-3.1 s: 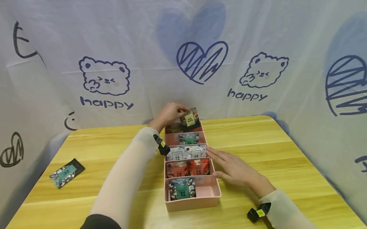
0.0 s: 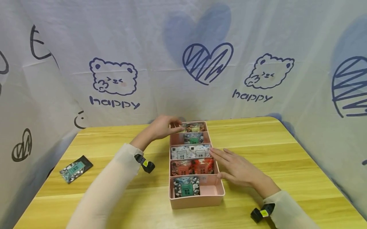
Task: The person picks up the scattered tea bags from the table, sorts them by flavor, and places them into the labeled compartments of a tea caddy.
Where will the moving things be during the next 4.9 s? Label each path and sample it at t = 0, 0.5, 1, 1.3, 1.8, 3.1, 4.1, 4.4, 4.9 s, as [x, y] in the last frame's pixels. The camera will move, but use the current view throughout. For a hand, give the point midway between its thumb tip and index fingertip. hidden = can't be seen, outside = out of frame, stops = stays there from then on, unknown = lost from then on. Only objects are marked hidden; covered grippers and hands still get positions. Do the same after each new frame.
left hand: [182, 127] [170, 134] [157, 140] [148, 143] [129, 146] [87, 156] [73, 166] [72, 165] [75, 160]

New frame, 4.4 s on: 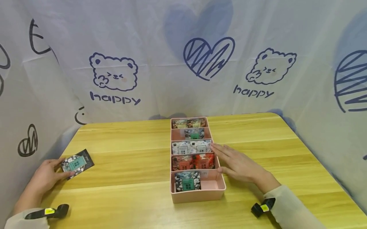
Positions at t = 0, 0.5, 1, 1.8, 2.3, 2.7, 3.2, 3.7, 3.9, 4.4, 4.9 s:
black floral tea bag with teal label: [77, 163] [79, 160] [84, 153] [99, 148] [119, 139] [134, 137] [156, 138] [173, 145] [180, 150] [194, 165] [202, 174]
left hand: [74, 161] [77, 156] [81, 147] [96, 139] [115, 131] [130, 128] [152, 128] [170, 134] [178, 138] [195, 152] [203, 162]

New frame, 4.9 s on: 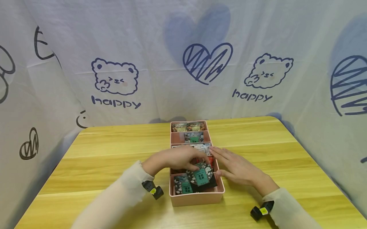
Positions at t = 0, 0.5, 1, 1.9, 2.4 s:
black floral tea bag with teal label: [201, 177] [205, 183] stops
left hand: [202, 165] [207, 171] [209, 173] [196, 163] [175, 153]

